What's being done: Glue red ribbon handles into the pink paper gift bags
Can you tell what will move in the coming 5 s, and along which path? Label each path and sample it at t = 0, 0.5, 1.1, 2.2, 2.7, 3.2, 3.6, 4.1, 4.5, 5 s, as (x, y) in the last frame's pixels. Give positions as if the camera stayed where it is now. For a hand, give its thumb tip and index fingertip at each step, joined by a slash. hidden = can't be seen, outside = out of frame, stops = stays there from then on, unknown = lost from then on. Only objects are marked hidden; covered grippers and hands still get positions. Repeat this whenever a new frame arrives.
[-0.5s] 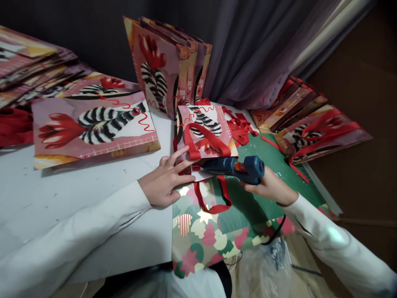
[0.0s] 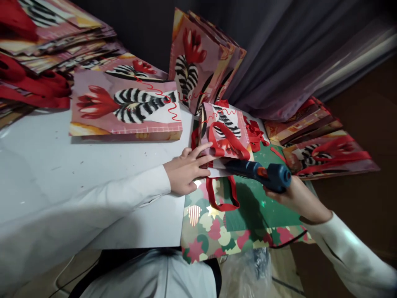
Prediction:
blue hot glue gun: (255, 171) (261, 171) (261, 171) (269, 176) (260, 176) (251, 175) (259, 178) (303, 193) (335, 205) (290, 193)
left hand: (191, 181)/(207, 177) (195, 183)/(207, 178) (197, 184)/(209, 178) (199, 186)/(211, 180) (197, 186)/(210, 180) (196, 185)/(210, 180) (194, 184)/(207, 180) (194, 184)/(209, 179) (194, 182)/(209, 179) (201, 179)/(208, 178)

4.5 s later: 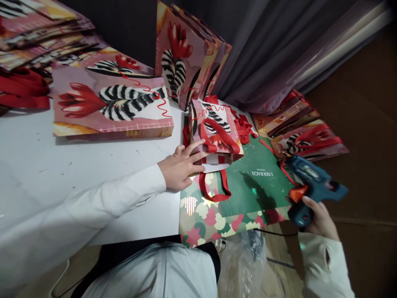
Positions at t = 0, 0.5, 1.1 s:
blue hot glue gun: (313, 184) (277, 178) (282, 184)
left hand: (188, 176)/(203, 172) (195, 172)/(202, 171) (202, 163)/(200, 166)
right hand: (298, 195)/(300, 194) (274, 187)/(281, 195) (237, 164)/(238, 161)

